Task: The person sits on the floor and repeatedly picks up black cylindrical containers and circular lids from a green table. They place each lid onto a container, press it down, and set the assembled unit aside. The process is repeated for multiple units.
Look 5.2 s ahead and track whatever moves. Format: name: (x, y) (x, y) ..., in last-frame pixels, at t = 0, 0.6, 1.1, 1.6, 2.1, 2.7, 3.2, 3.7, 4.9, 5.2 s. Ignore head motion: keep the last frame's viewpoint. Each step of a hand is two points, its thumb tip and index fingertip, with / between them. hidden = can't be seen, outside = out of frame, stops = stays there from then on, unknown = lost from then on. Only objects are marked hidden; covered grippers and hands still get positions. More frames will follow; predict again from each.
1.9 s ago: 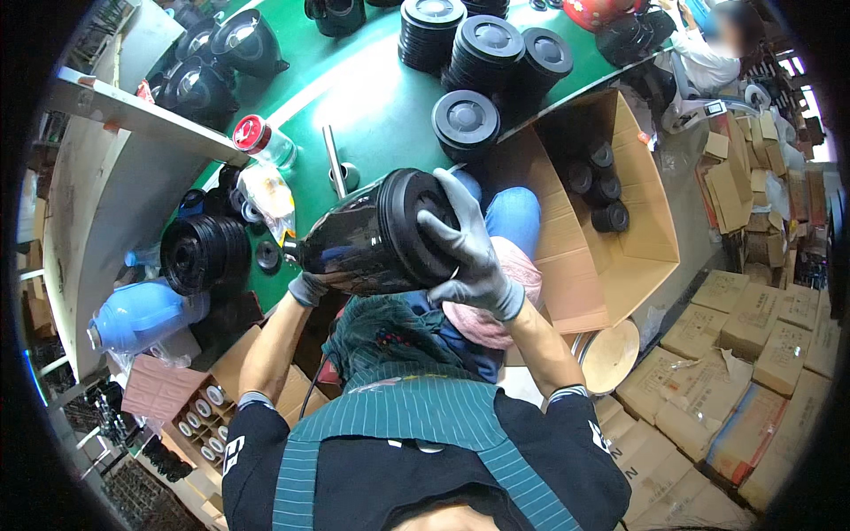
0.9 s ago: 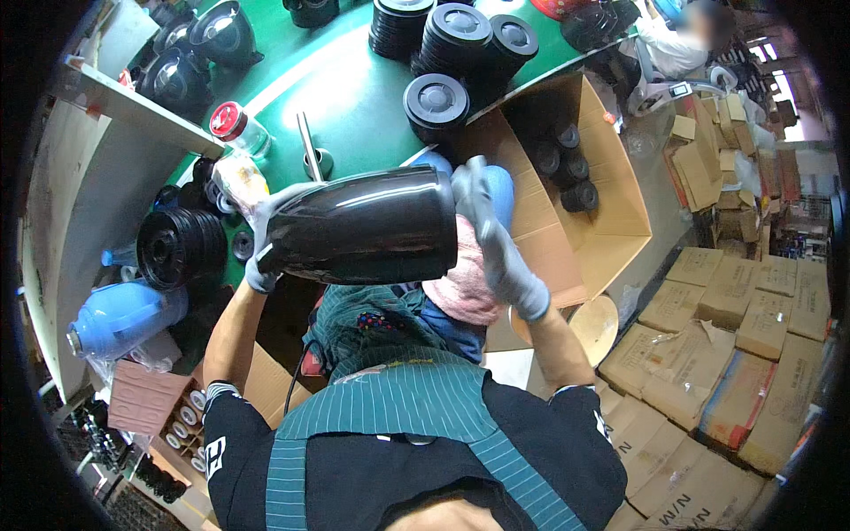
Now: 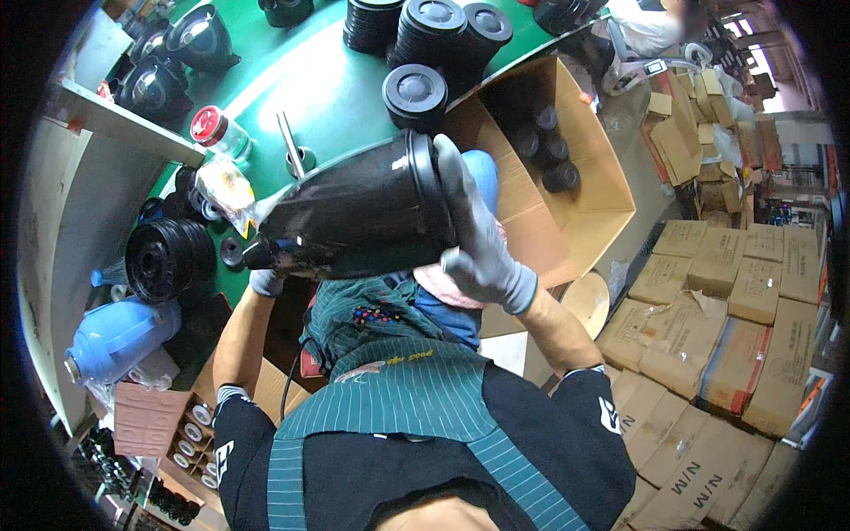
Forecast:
black thermos jug: (348, 215) (414, 228) (482, 224) (485, 200) (507, 218) (493, 222) (428, 253) (416, 285) stops
round black base lid: (428, 192) (505, 221) hidden hidden hidden (562, 193) (433, 221) (420, 263) stops
metal T-handle wrench: (294, 150) (294, 150) (294, 150) (294, 150) (294, 150) (294, 150) (332, 143) (458, 198) (449, 252) (444, 273)
left hand: (300, 223)/(311, 202) (386, 238)/(381, 187) (479, 245)/(491, 170) (494, 267)/(470, 205) (502, 267)/(483, 230) (436, 317)/(442, 283) (338, 167)/(328, 138) (431, 222)/(450, 183) (536, 204)/(525, 244) (465, 144)/(474, 127)
right hand: (439, 263)/(443, 148) (478, 247)/(494, 198) (465, 256)/(483, 212) (479, 226)/(527, 190) (446, 279)/(477, 243) (508, 235)/(531, 200) (425, 257)/(471, 176) (524, 177)/(491, 155) (379, 349)/(404, 325) (507, 176)/(418, 199)

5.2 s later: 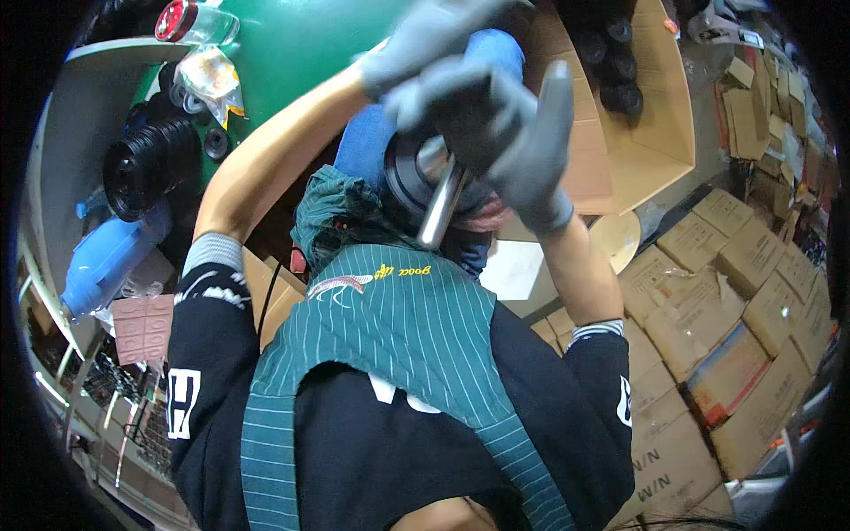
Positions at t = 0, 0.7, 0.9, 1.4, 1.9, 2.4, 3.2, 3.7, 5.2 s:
black thermos jug: (422, 206) (422, 206) (422, 206) (422, 206) (426, 183) outside hidden hidden hidden
round black base lid: (418, 170) (418, 170) (418, 170) (418, 170) (434, 136) outside hidden hidden hidden
metal T-handle wrench: (444, 196) (433, 111) (422, 105) (417, 155) (297, 23) stops
black thermos jug: hidden hidden hidden hidden hidden hidden hidden outside (306, 100)
round black base lid: outside outside outside outside outside outside outside outside (363, 44)
left hand: (508, 23)/(525, 5) (434, 149)/(377, 138) (434, 155)/(384, 138) (395, 131)/(377, 108) (305, 37)/(279, 52) outside unknown
right hand: (563, 81)/(415, 89) (549, 51)/(494, 19) (454, 30)/(420, 36) (520, 168)/(483, 189) (438, 208)/(468, 116) outside (456, 67)/(426, 62) outside (360, 141)/(352, 13)

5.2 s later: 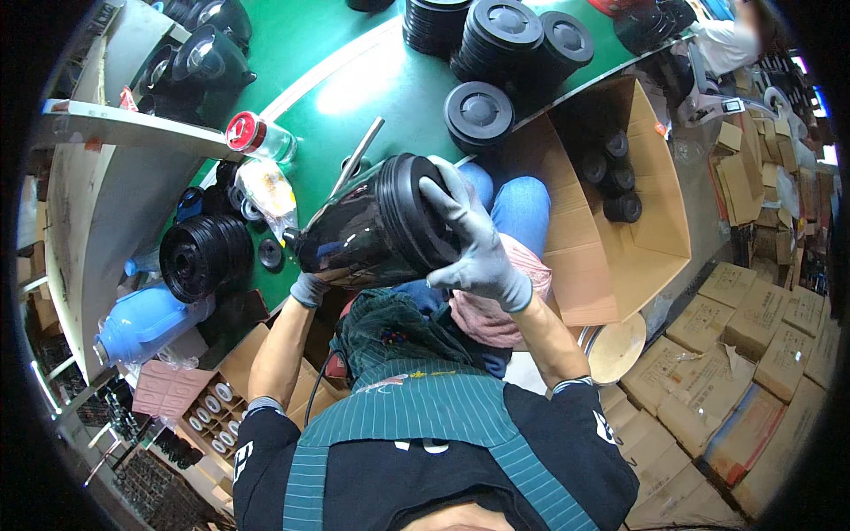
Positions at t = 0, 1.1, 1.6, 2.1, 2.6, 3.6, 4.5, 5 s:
metal T-handle wrench: (357, 157) (357, 157) (357, 157) (357, 157) (357, 157) (357, 157) (357, 157) (432, 166)
black thermos jug: (359, 232) (392, 264) (394, 248) (405, 254) (407, 235) (405, 252) (501, 253) (457, 290)
round black base lid: (422, 215) (462, 299) (466, 265) (490, 290) (514, 247) (488, 286) (561, 231) (486, 258)
left hand: (357, 261)/(359, 237) (367, 244)/(392, 233) (386, 283)/(411, 236) (362, 243)/(379, 225) (360, 230)/(368, 199) (340, 238)/(349, 206) (427, 268)/(451, 228) (420, 190)/(418, 158)
right hand: (415, 288)/(414, 185) (449, 353)/(454, 249) (463, 332)/(467, 204) (477, 321)/(499, 224) (529, 219)/(498, 179) (500, 341)/(521, 205) (561, 279)/(561, 214) (574, 260)/(537, 200)

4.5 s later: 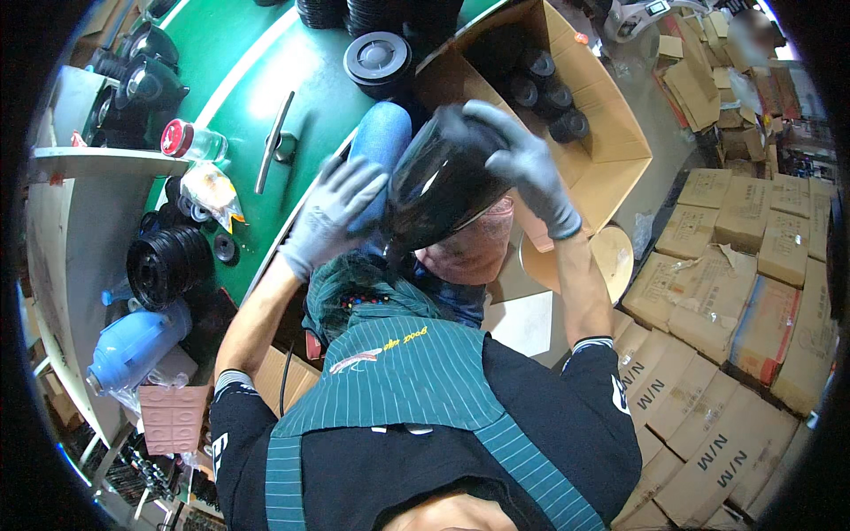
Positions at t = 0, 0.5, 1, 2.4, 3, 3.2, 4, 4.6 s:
metal T-handle wrench: (278, 143) (336, 116) (421, 167) hidden (375, 188) (393, 208) (282, 140) (271, 141)
black thermos jug: (438, 183) (409, 236) (398, 264) (398, 264) (398, 264) (398, 264) (404, 270) (295, 111)
round black base lid: (475, 130) (415, 185) (411, 229) (411, 229) (411, 229) (411, 229) (398, 229) (360, 61)
left hand: (362, 213)/(368, 163) (333, 139)/(327, 115) (427, 210)/(406, 124) (412, 235)/(378, 235) (406, 231)/(363, 239) (394, 220)/(364, 233) (281, 169)/(279, 173) (281, 164)/(240, 137)
right hand: (480, 166)/(464, 110) (490, 146)/(446, 113) (415, 141)/(403, 113) (434, 97)/(359, 101) (388, 100)/(344, 110) (398, 140)/(411, 157) (400, 281)/(406, 209) (382, 73)/(356, 76)

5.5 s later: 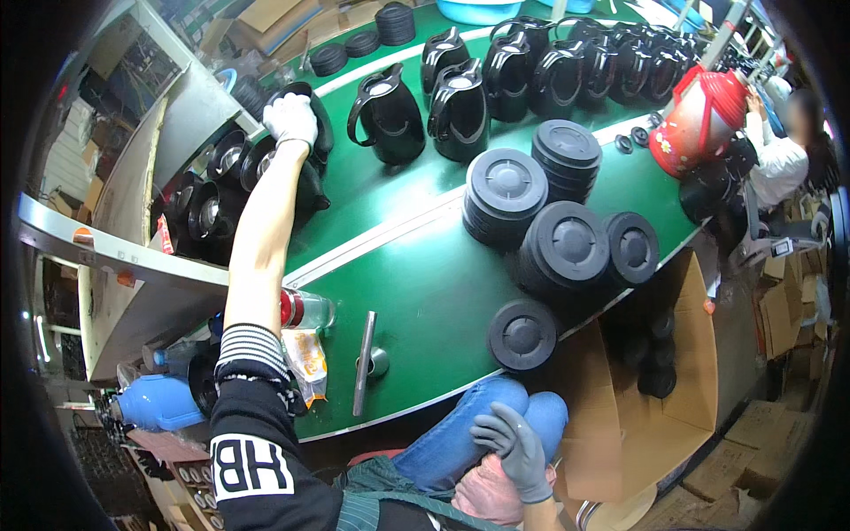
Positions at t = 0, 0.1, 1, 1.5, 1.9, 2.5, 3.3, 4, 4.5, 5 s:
black thermos jug: (305, 122) (304, 113) outside (383, 425) (388, 407) (396, 488) (384, 463) (405, 525) outside (468, 518)
round black base lid: (522, 333) (522, 333) (522, 333) (519, 335) (504, 361) (466, 484) (482, 453) (497, 520) outside (482, 501)
left hand: (309, 117)/(302, 104) (303, 111)/(296, 98) (344, 480)/(336, 475) (352, 418)/(358, 391) (368, 424)/(382, 404) (374, 433)/(385, 409) (346, 429)/(353, 404) (374, 492)/(386, 453) (399, 483)/(413, 455) (390, 381)/(374, 355)
right hand: (521, 422)/(494, 407) (518, 421)/(492, 404) (450, 513)/(474, 504) (475, 401)/(517, 358) (459, 414)/(502, 360) outside/(476, 484) (476, 527)/(489, 459) (486, 523)/(499, 473) outside/(538, 492) (472, 502)/(478, 472)

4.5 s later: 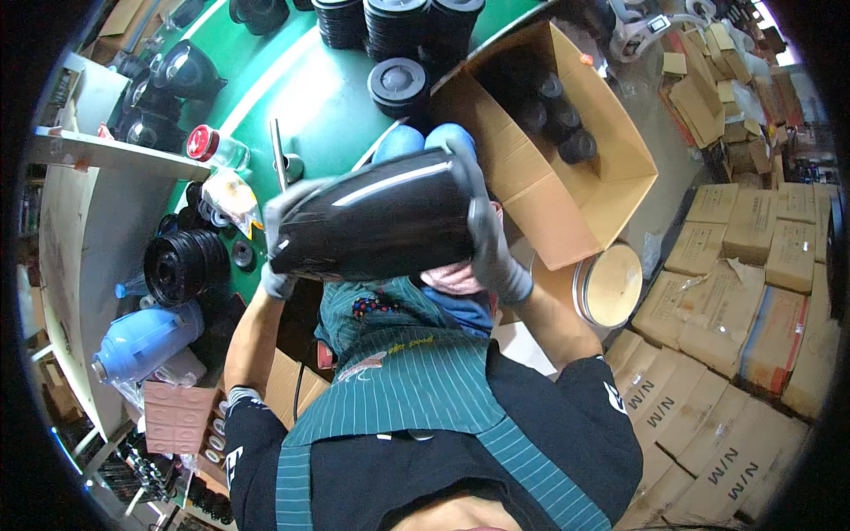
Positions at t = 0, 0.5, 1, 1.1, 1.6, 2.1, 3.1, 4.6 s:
metal T-handle wrench: (282, 159) (279, 161) (420, 164) (418, 168) (408, 219) (435, 235) (304, 155) (293, 152)
black thermos jug: (375, 219) (417, 228) (420, 228) (420, 228) (420, 228) (420, 228) (404, 220) (249, 6)
round black base lid: (465, 202) (419, 199) (428, 203) (428, 203) (428, 203) (428, 203) (425, 189) hidden
black thermos jug: (189, 72) (189, 72) (189, 72) (189, 72) (189, 72) (189, 72) (189, 72) (205, 61)
left hand: (331, 217)/(333, 185) (307, 182)/(282, 157) (401, 194)/(418, 146) (408, 202)/(411, 140) (374, 168)/(349, 125) (525, 187)/(533, 201) (306, 181)/(280, 170) (199, 99)/(196, 76)
right hand: (466, 214)/(455, 148) (419, 227)/(400, 178) (495, 118)/(450, 114) (447, 122)/(423, 119) (473, 178)/(447, 189) (339, 322)/(376, 308) (433, 247)/(457, 163) (360, 141)/(339, 121)

